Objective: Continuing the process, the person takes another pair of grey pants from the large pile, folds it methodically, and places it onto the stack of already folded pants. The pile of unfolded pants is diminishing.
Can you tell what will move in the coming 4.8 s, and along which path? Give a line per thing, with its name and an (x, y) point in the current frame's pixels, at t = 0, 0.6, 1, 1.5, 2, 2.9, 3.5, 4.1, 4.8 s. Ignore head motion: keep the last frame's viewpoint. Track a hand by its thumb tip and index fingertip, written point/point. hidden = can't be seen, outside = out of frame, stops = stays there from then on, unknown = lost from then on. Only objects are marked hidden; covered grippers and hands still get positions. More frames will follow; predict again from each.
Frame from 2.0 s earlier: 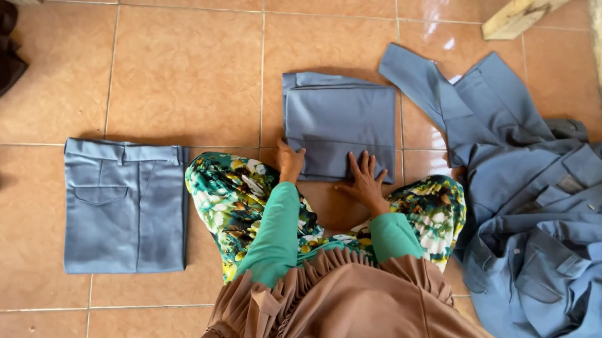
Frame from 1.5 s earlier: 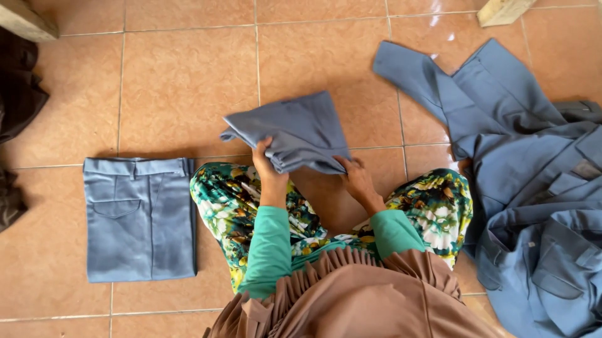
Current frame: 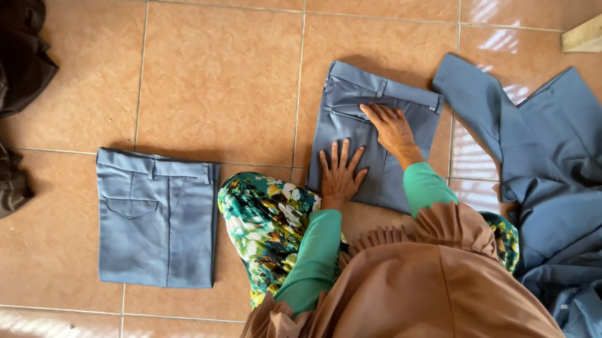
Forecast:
grey-blue pants: (374, 136) (377, 138) (377, 138) (382, 137) (380, 138) (388, 135) (172, 168) (174, 209) (165, 220)
left hand: (367, 170)/(363, 147) (367, 170)/(364, 147) (367, 171)/(364, 148) (368, 138)/(364, 114) (362, 134)/(360, 111) (346, 135)/(330, 132) (110, 177)/(93, 170) (129, 228)/(109, 226) (196, 195)/(176, 190)
right hand: (380, 120)/(360, 104) (368, 115)/(351, 106) (359, 106)/(362, 101) (388, 131)/(398, 110) (413, 141)/(430, 126) (411, 152)/(421, 143) (208, 191)/(212, 166) (210, 247)/(221, 222) (195, 196)/(188, 169)

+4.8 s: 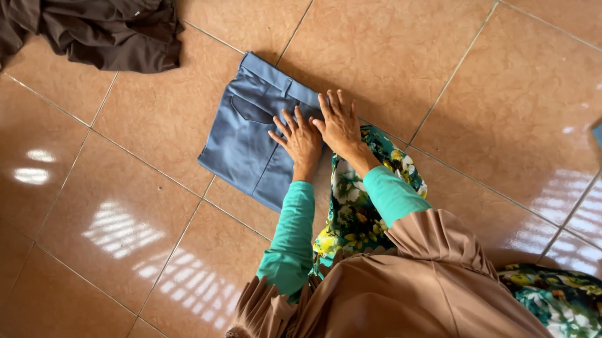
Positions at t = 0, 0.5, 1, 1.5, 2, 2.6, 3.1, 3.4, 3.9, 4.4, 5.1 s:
grey-blue pants: hidden hidden hidden hidden outside outside outside outside outside (594, 238) (534, 186)
left hand: (312, 120)/(296, 109) (379, 103)/(368, 85) (485, 135)/(480, 113) outside outside outside outside (566, 122)/(547, 123) (509, 155)/(480, 137) (440, 81)/(424, 65) (402, 95)/(384, 95)
right hand: (313, 120)/(320, 93) (392, 112)/(412, 88) (504, 150)/(538, 137) outside outside outside outside outside (508, 181)/(518, 171) (489, 198)/(512, 164) (474, 179)/(474, 161)

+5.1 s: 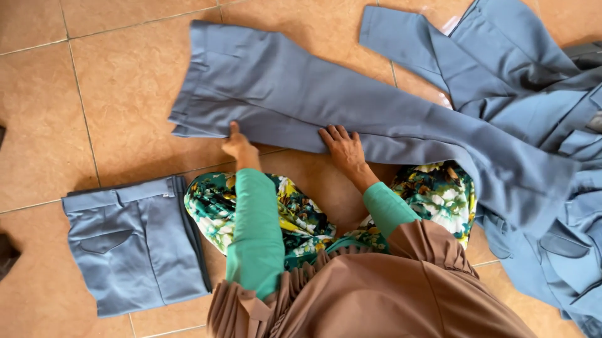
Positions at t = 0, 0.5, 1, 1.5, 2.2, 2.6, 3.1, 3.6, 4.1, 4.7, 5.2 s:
grey-blue pants: (376, 113) (328, 116) (294, 111) (263, 95) (264, 113) (265, 115) (268, 112) (265, 111) (307, 102) (292, 105) (290, 108)
left hand: (233, 123)/(224, 131) (271, 133)/(275, 147) (220, 117)/(221, 138) (180, 91)/(181, 110) (186, 136)/(165, 143) (268, 86)/(273, 73) (264, 78)/(258, 76) (273, 89)/(263, 75) (335, 122)/(330, 108) (305, 103)/(315, 106) (300, 134)/(286, 117)
right hand: (333, 143)/(321, 130) (323, 148)/(315, 137) (358, 142)/(350, 131) (396, 78)/(391, 72) (381, 130)/(383, 120) (386, 99)/(386, 81) (403, 84)/(411, 82) (387, 121)/(410, 117) (475, 62)/(511, 26) (341, 91)/(359, 46) (350, 110)/(353, 94)

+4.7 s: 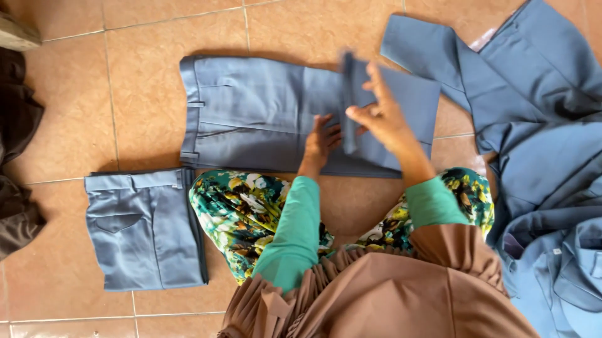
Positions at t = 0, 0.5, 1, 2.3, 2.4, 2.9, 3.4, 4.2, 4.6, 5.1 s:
grey-blue pants: (306, 117) (306, 118) (308, 121) (323, 130) (322, 126) (325, 118) (329, 124) (316, 113) (316, 112) (284, 150)
left hand: (320, 115)/(331, 118) (313, 144)/(301, 127) (338, 144)/(329, 122) (275, 133)/(299, 130) (252, 131)/(268, 134) (280, 155)/(255, 140) (292, 149)/(276, 149) (351, 130)/(353, 152) (329, 156)/(319, 157) (255, 176)/(247, 163)
right hand: (354, 110)/(377, 66) (364, 126)/(369, 111) (422, 115)/(437, 100) (313, 130)/(326, 96) (309, 135)/(320, 111) (350, 163)/(354, 139) (338, 191)/(350, 149) (347, 157)/(357, 150) (344, 157)/(348, 151) (331, 103)/(333, 100)

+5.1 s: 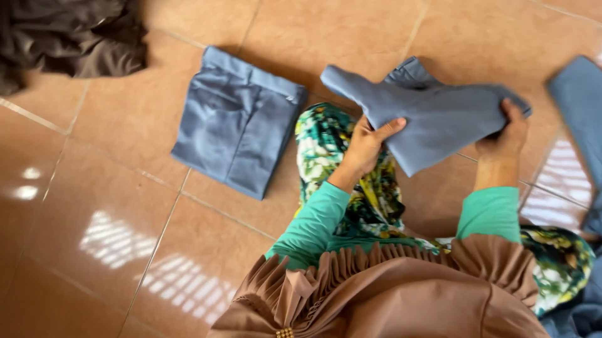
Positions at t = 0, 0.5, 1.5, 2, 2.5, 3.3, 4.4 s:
grey-blue pants: (428, 115) (213, 102) (239, 114) stops
left hand: (403, 120)/(394, 106) (206, 157)/(194, 149) (262, 133)/(237, 118) (314, 98)/(291, 79) (422, 111)/(415, 81) outside outside
right hand: (498, 94)/(496, 95) (280, 75)/(295, 54) (275, 108)/(275, 82) (321, 95)/(329, 67) (438, 117)/(465, 98) outside outside

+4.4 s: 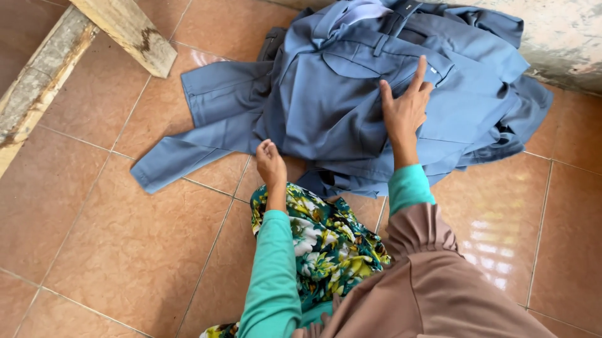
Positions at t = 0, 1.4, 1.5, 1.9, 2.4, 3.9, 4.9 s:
grey-blue pants: (395, 89) (292, 146) (279, 149) (234, 177) (226, 202) (245, 186) (210, 192)
left hand: (270, 145)/(270, 141) (218, 212)/(221, 205) (206, 221)/(206, 213) (193, 249)/(188, 253) (175, 250)/(177, 257) (156, 272)/(155, 278) (137, 335)/(125, 337)
right hand: (383, 85)/(419, 62) (242, 143)/(231, 138) (227, 130)/(210, 120) (200, 151)/(168, 158) (202, 249)/(188, 256) (293, 190)/(291, 182) (212, 228)/(212, 230)

